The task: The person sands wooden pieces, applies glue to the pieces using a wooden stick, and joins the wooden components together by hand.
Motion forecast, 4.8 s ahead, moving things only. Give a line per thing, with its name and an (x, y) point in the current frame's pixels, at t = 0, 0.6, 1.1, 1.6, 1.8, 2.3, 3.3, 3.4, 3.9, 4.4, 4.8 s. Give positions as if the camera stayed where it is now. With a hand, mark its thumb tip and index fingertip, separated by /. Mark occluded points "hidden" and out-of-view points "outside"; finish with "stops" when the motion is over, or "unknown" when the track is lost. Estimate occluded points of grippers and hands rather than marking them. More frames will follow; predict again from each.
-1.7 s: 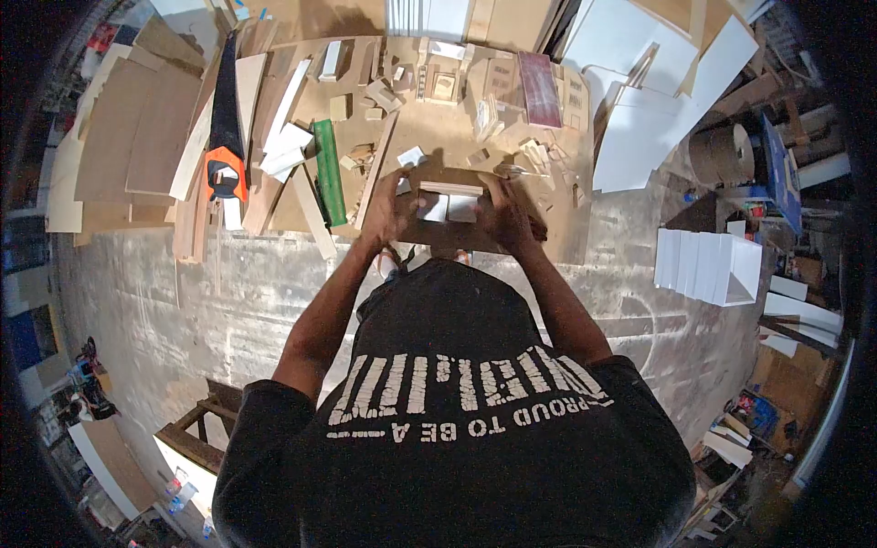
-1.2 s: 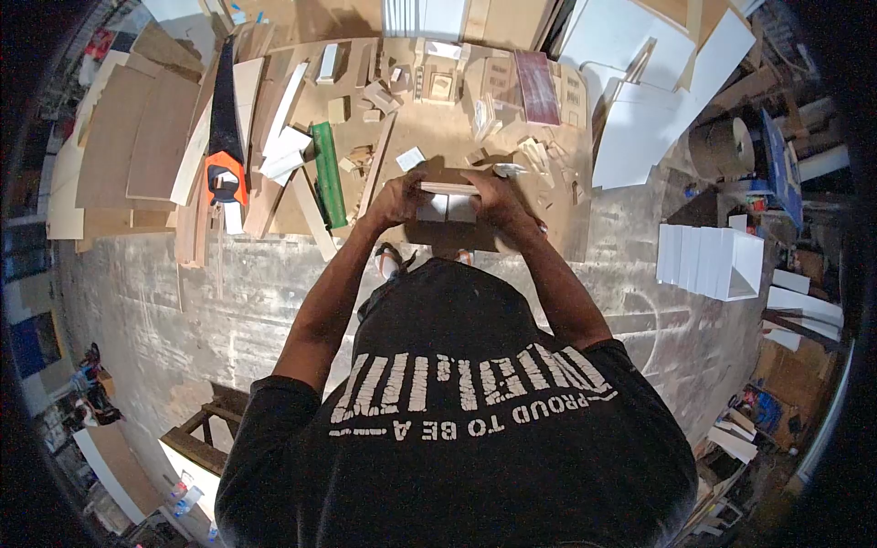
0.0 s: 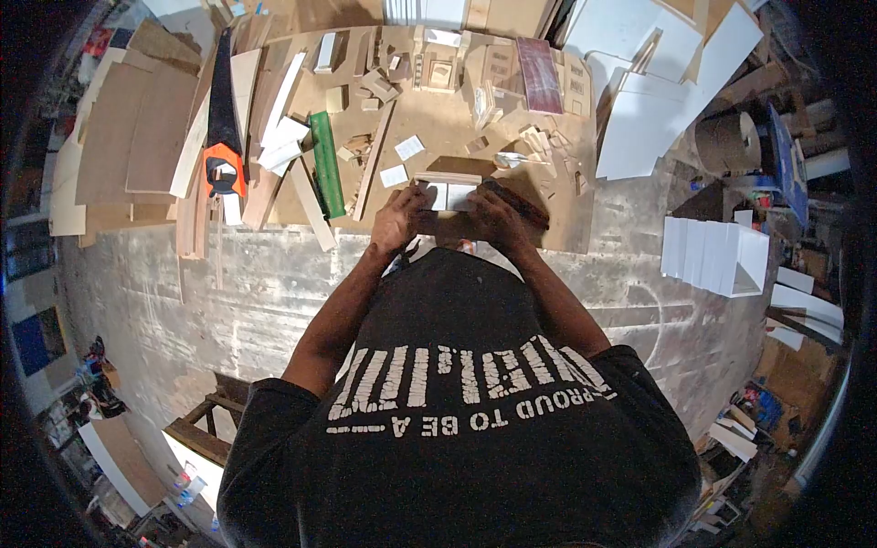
small white-faced wooden square: (434, 196) (434, 196) (432, 199) (432, 198) (432, 199) (438, 216) (478, 190) (482, 189) (489, 198) (498, 209) (499, 212)
small white-faced wooden square: (462, 197) (462, 197) (487, 205) hidden hidden hidden hidden hidden hidden hidden hidden
thin wooden glue stick: (519, 158) (519, 158) (519, 158) (519, 158) (519, 158) (521, 159) (536, 158) (534, 166) (536, 168) (524, 166) (524, 163)
left hand: (424, 216)/(428, 198) (426, 213)/(428, 198) (423, 219)/(423, 202) (430, 220)/(427, 198) (431, 214)/(429, 206) (446, 225)/(436, 215) (448, 175)/(486, 172) (451, 172)/(491, 175) (453, 176)/(503, 184) (461, 178)/(508, 192) (468, 183)/(512, 200)
right hand: (475, 217)/(470, 200) (477, 213)/(476, 205) (501, 229)/(501, 216) (528, 197)/(535, 186) (538, 166)/(543, 154) (539, 153)/(536, 156) (576, 163)/(569, 156) (579, 173)/(569, 164) (580, 175)/(573, 168) (564, 161)/(556, 164) (568, 155)/(562, 163)

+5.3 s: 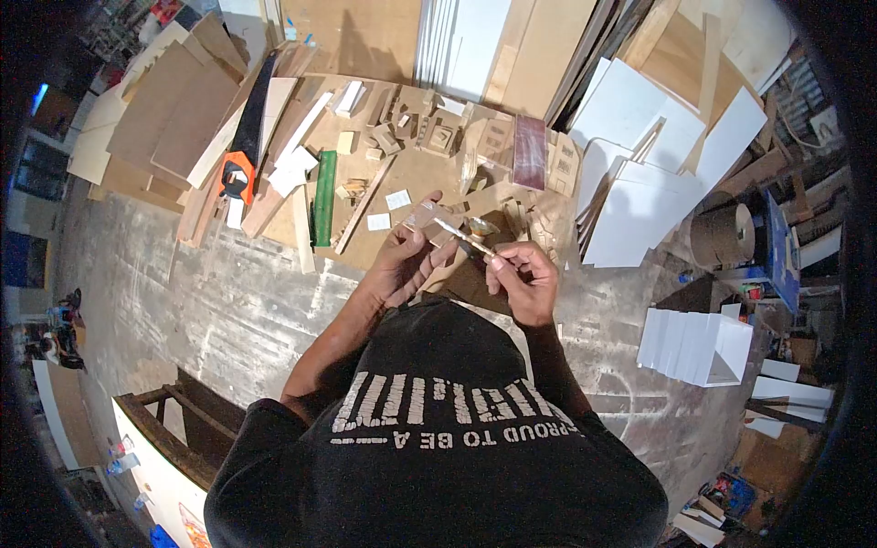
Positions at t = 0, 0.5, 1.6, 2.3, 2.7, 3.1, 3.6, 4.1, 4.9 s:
small white-faced wooden square: (432, 223) (419, 217) (430, 229) (430, 235) (434, 245) (435, 253) (436, 257) (432, 262) (440, 262)
thin wooden glue stick: (470, 240) (471, 248) (496, 232) (481, 254) (494, 241) (487, 245) (482, 253) (485, 244) (473, 236)
left hand: (418, 231)/(439, 199) (412, 233)/(422, 205) (423, 249)/(429, 204) (431, 251)/(430, 203) (423, 256)/(437, 213) (414, 262)/(434, 229) (415, 265)/(436, 233) (402, 264)/(435, 239) (408, 241)/(451, 250)
right hand: (496, 262)/(498, 254) (503, 266)/(494, 257) (520, 249)/(523, 237) (510, 265)/(504, 257) (522, 257)/(517, 245) (514, 257)/(509, 245) (511, 262)/(507, 250) (512, 253)/(507, 242) (508, 240)/(503, 231)

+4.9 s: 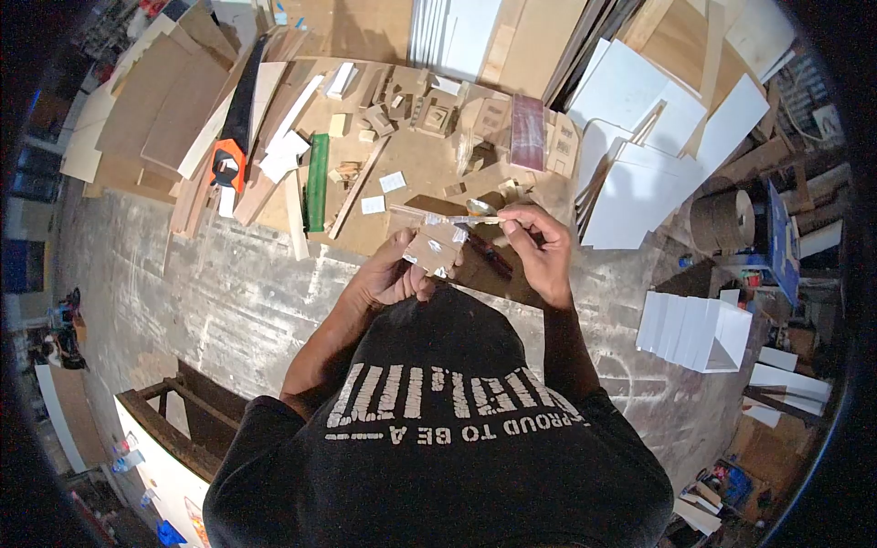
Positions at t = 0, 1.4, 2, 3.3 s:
small white-faced wooden square: (436, 247) (410, 251) (387, 253) (365, 236)
thin wooden glue stick: (470, 219) (445, 212) (403, 212) hidden
left hand: (402, 226)/(447, 234) (383, 225)/(425, 239) (357, 226)/(395, 241) (373, 240)/(365, 234)
right hand: (506, 223)/(501, 215) (477, 203)/(470, 196) (433, 196)/(428, 199) (467, 208)/(471, 184)

